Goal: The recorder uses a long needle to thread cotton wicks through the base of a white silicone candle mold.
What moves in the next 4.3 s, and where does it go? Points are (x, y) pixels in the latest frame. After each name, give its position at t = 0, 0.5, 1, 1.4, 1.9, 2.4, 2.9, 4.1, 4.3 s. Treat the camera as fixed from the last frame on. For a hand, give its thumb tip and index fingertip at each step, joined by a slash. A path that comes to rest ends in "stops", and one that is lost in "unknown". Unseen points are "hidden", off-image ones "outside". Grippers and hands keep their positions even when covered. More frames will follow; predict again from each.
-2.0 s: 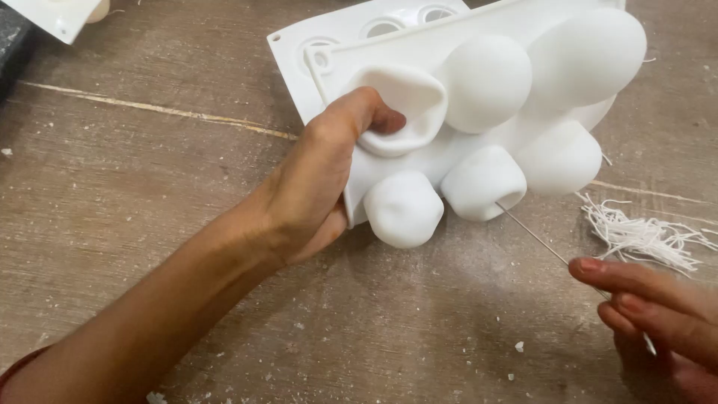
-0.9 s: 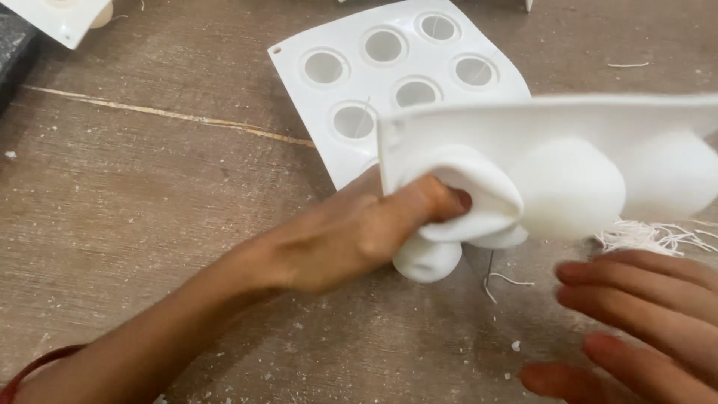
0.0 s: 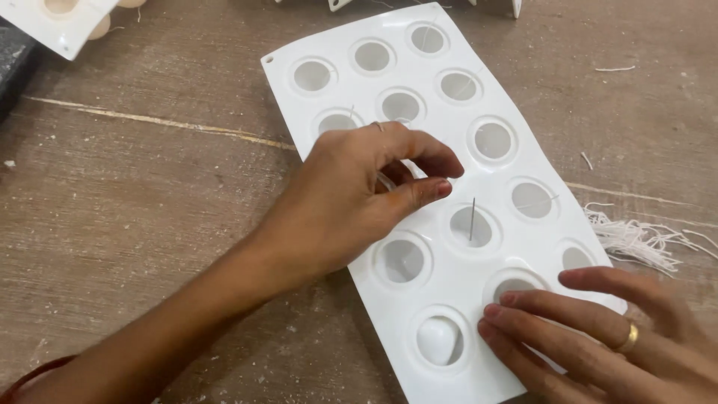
white silicone candle mold: (432, 164) (432, 170) (440, 181) (436, 178) (440, 175) (441, 170) (439, 176) (449, 174) (449, 174)
long metal needle: (472, 219) (468, 227) (478, 208) (438, 184) (365, 132) (317, 97) (283, 72) (690, 153) (645, 169)
left hand: (445, 192)/(451, 171) (464, 216)/(454, 205) (491, 171)/(490, 160) (446, 104)/(454, 88) (368, 95)/(369, 81) (318, 87)/(272, 98) (330, 93)/(321, 100) (474, 241)/(458, 234) (450, 238)/(437, 248)
right hand: (514, 365)/(488, 350) (508, 370)/(481, 352) (487, 364)/(467, 354) (497, 376)/(478, 338) (602, 235)/(606, 203) (496, 319)/(472, 252) (538, 278)/(525, 223) (649, 200)/(632, 201) (614, 218)/(594, 216)

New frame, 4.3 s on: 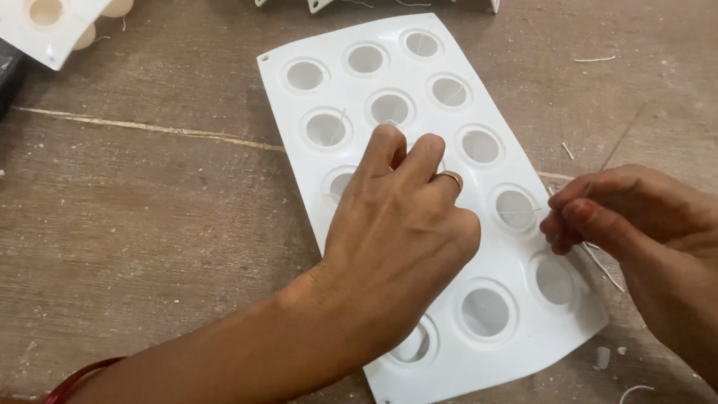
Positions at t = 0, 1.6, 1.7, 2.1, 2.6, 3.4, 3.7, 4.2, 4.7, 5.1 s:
white silicone candle mold: (424, 166) (424, 166) (415, 165) (346, 151) (289, 123) stops
long metal needle: (611, 155) (642, 129) (653, 120) (654, 119) (576, 162) (492, 201) (489, 204) (488, 217) (445, 197) (448, 207)
bundle of white cotton wicks: (593, 221) (593, 221) (593, 221) (593, 221) (593, 221) (593, 221) (589, 205) (529, 272) (570, 212) (582, 217)
right hand: (585, 203)/(567, 202) (617, 171)/(599, 171) (626, 166)/(607, 163) (632, 159)/(613, 160) (572, 199)/(544, 191) (624, 191)/(618, 158) (567, 233)/(554, 196) (524, 297)/(516, 253) (569, 229)/(572, 192) (548, 244)/(550, 202)

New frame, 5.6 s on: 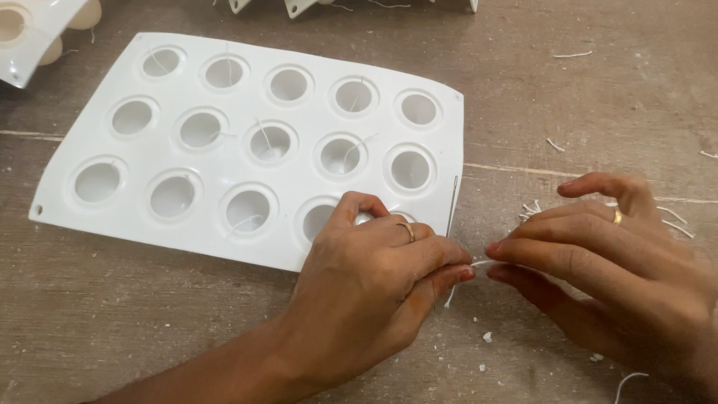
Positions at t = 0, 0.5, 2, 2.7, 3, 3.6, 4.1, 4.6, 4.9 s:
long metal needle: (451, 219) (448, 218) (448, 211) (450, 206) (450, 203) (480, 229) (491, 267) (478, 267) (482, 268)
single white cotton wick: (469, 267) (496, 261) (509, 260) (476, 263) (488, 256) hidden hidden (523, 243) (509, 249)
left hand: (466, 280)/(461, 271) (464, 283)/(457, 273) (461, 279)/(464, 267) (462, 280)/(459, 271) (460, 270)/(461, 234) (480, 289)/(471, 233) (475, 306)/(473, 272) (478, 292)/(478, 282) (480, 296)/(480, 285)
right hand: (502, 288)/(503, 255) (533, 269)/(534, 249) (550, 259)/(560, 262) (485, 282)/(486, 254) (499, 267)/(500, 241) (545, 245)/(525, 249) (550, 241)/(535, 230) (538, 253)/(517, 241) (529, 259)/(510, 241)

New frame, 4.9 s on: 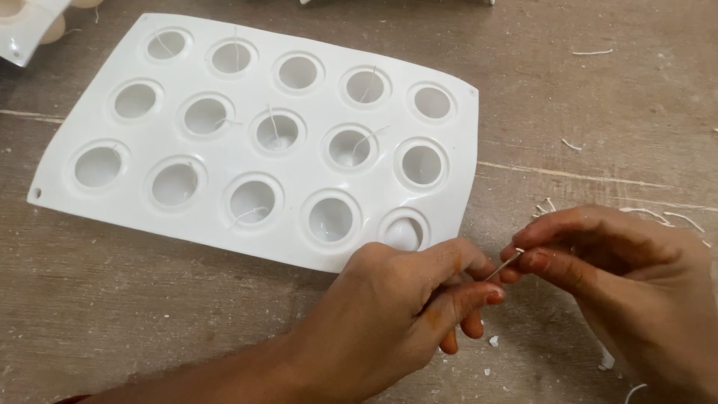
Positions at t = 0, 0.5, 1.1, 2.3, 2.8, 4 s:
white silicone candle mold: (277, 132) (277, 132) (277, 132) (277, 132) (285, 144) (327, 190)
long metal needle: (496, 272) (490, 273) (490, 276) (496, 273) (611, 168) (521, 290)
single white cotton wick: (521, 251) (517, 264) (515, 268) (555, 246) hidden hidden
left hand: (494, 301)/(493, 289) (492, 299)/(485, 290) (492, 299)/(479, 292) (508, 318)/(485, 279) (333, 278)/(347, 216) (399, 190)/(399, 192)
right hand: (542, 263)/(522, 244) (534, 260)/(514, 252) (531, 262)/(512, 258) (539, 268)/(527, 255) (699, 173)/(664, 184) (605, 369)/(584, 326)

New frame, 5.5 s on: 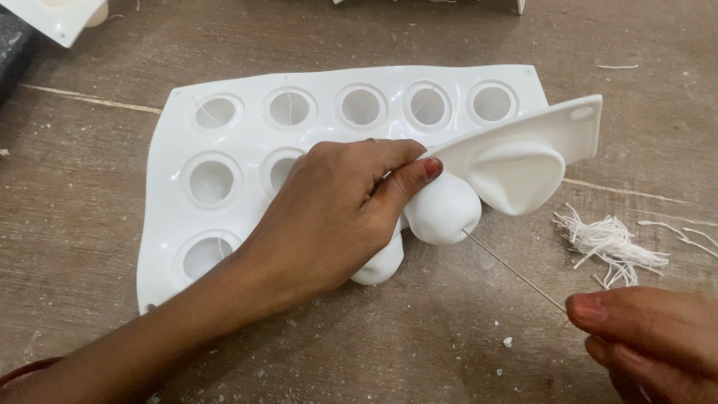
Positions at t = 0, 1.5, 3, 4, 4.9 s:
white silicone candle mold: (357, 171) (360, 176) (364, 172) (363, 178) (369, 187)
long metal needle: (518, 275) (503, 287) (449, 216) (450, 230) (505, 257)
left hand: (424, 177)/(421, 176) (426, 223)/(438, 210) (442, 232)/(450, 210) (465, 222)/(459, 203) (462, 299)/(485, 225)
right hand: (583, 336)/(583, 314) (536, 331)/(534, 299) (498, 294)/(505, 267) (498, 311)/(483, 278) (498, 263)/(497, 240)

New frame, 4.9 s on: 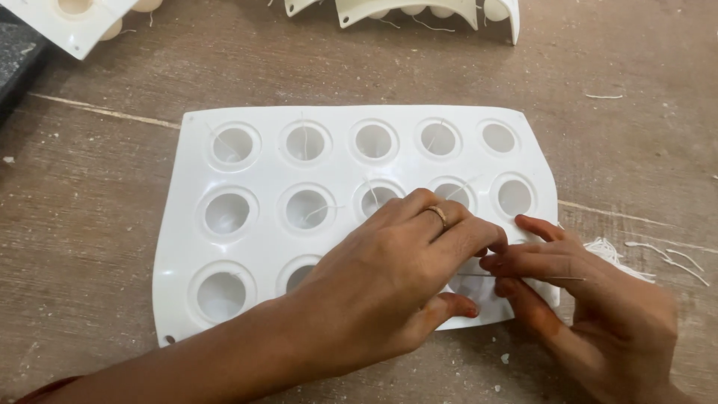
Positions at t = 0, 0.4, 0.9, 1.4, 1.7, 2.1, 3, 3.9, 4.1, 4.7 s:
white silicone candle mold: (379, 204) (378, 203) (378, 203) (367, 180) (339, 156) (346, 154) (342, 161) stops
long metal needle: (510, 277) (575, 257) (631, 236) (663, 224) (659, 224) (648, 228) (645, 234) (634, 236) (622, 239) (616, 238)
single white cotton wick: (462, 187) (462, 187) (457, 189) (453, 189) (419, 185) (425, 182) (420, 193) stops
single white cotton wick: hidden (465, 279) (443, 268) (424, 258) (361, 249) hidden hidden hidden hidden hidden
left hand: (468, 318)/(493, 245) (468, 313)/(492, 248) (460, 294)/(468, 237) (318, 281)/(373, 268) (296, 275)/(329, 247) (355, 268)/(377, 241) (342, 238)/(363, 234) (351, 256)/(338, 265) (337, 268)/(327, 274) (363, 269)/(336, 275)
right hand: (501, 281)/(501, 259) (568, 255)/(559, 243) (633, 221)/(607, 225) (672, 218)/(643, 214) (664, 215)/(638, 215) (644, 227)/(627, 220) (621, 237)/(620, 219) (603, 242)/(601, 236) (599, 243)/(597, 237) (599, 249)/(599, 235)

